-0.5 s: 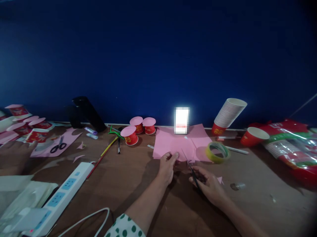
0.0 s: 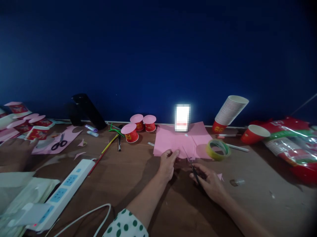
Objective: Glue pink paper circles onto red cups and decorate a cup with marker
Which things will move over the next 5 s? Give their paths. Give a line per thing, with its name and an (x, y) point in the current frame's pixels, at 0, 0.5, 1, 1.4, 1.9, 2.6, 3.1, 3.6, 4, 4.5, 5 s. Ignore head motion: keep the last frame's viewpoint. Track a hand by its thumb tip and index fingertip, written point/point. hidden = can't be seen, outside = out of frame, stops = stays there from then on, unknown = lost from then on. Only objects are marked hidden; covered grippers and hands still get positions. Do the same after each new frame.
black-handled scissors: (193, 169) (193, 169) (193, 169) (194, 169) (195, 172) (206, 196) (211, 212) stops
yellow-green tape roll: (218, 149) (218, 149) (218, 149) (218, 149) (218, 149) (218, 149) (218, 149) (216, 149) (223, 152) (236, 158) (238, 157)
pink paper circle: (182, 151) (182, 151) (182, 151) (182, 151) (180, 150) (175, 150) (169, 149) hidden hidden hidden hidden
left hand: (180, 150)/(177, 155) (180, 150)/(176, 156) (180, 150)/(175, 156) (180, 150)/(176, 155) (177, 148)/(173, 153) (180, 151)/(175, 154) (170, 151)/(165, 142) (182, 157)/(178, 147) (182, 157)/(180, 148) stops
right hand: (191, 173)/(189, 167) (191, 173)/(189, 168) (191, 173)/(188, 166) (191, 174)/(188, 167) (193, 178)/(190, 165) (215, 203)/(205, 188) (222, 191)/(212, 177) (214, 154)/(222, 137) (218, 155)/(228, 138) (235, 161)/(246, 146) (236, 162)/(246, 147)

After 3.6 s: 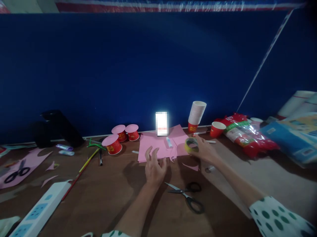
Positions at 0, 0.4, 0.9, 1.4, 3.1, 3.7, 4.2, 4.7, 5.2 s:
black-handled scissors: (187, 195) (187, 195) (187, 195) (187, 195) (187, 195) (179, 190) (194, 174) (204, 176) (204, 176)
yellow-green tape roll: (192, 145) (197, 147) (207, 150) (209, 149) stops
red paper cup: (217, 130) (217, 130) (217, 130) (217, 130) (174, 166) (167, 166) (163, 163) (166, 164) (168, 162)
left hand: (164, 158)/(159, 148) (164, 158)/(161, 150) (164, 158)/(162, 151) (163, 158)/(162, 151) (183, 180)/(171, 149) (172, 175)/(164, 156) (167, 169)/(156, 153) (157, 164)/(155, 152) (171, 173)/(159, 155)
right hand: (190, 150)/(194, 135) (192, 149)/(198, 134) (205, 152)/(212, 139) (207, 153)/(212, 139) (182, 179)/(178, 180) (188, 200)/(181, 192) (202, 178)/(195, 174) (173, 176)/(172, 162) (174, 162)/(174, 152)

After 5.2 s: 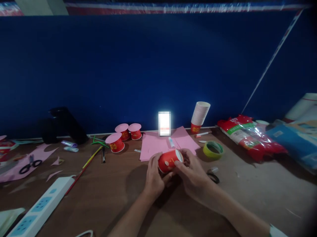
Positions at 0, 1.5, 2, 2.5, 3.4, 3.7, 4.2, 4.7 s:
yellow-green tape roll: (213, 150) (217, 149) (220, 149) (224, 150) stops
red paper cup: (170, 161) (166, 162) (165, 161) (166, 161) (164, 158) (163, 158) (165, 157) (166, 160)
white marker with pink end: (203, 142) (203, 142) (203, 142) (202, 141) (184, 169) (183, 170) (200, 158) (196, 165)
left hand: (173, 172)/(161, 154) (169, 166)/(164, 158) (169, 166)/(164, 158) (169, 165)/(165, 158) (161, 160)/(164, 158) (158, 158)/(165, 158) (159, 155)/(167, 155) (159, 158)/(166, 157)
right hand: (177, 161)/(176, 151) (225, 154)/(218, 152) unknown

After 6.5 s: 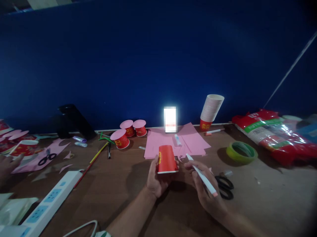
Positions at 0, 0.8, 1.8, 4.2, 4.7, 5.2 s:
red paper cup: (167, 160) (170, 161) (171, 162) hidden (173, 163) (173, 163)
white marker with pink end: (202, 174) (202, 178) (201, 181) stops
right hand: (195, 173)/(189, 165) (194, 176)/(188, 170) (193, 180)/(188, 176) stops

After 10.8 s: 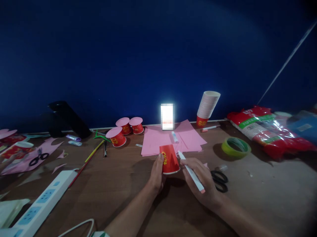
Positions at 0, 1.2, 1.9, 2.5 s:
red paper cup: (169, 159) (169, 161) (179, 168) (180, 169)
white marker with pink end: (192, 172) (199, 130) (202, 127) (200, 133)
left hand: (162, 153)/(170, 153) (162, 156)/(169, 154) (181, 174)/(178, 158) (163, 156)/(169, 153)
right hand: (187, 170)/(182, 163) (201, 136)/(198, 135) (204, 135)/(200, 134) (192, 136)/(191, 134)

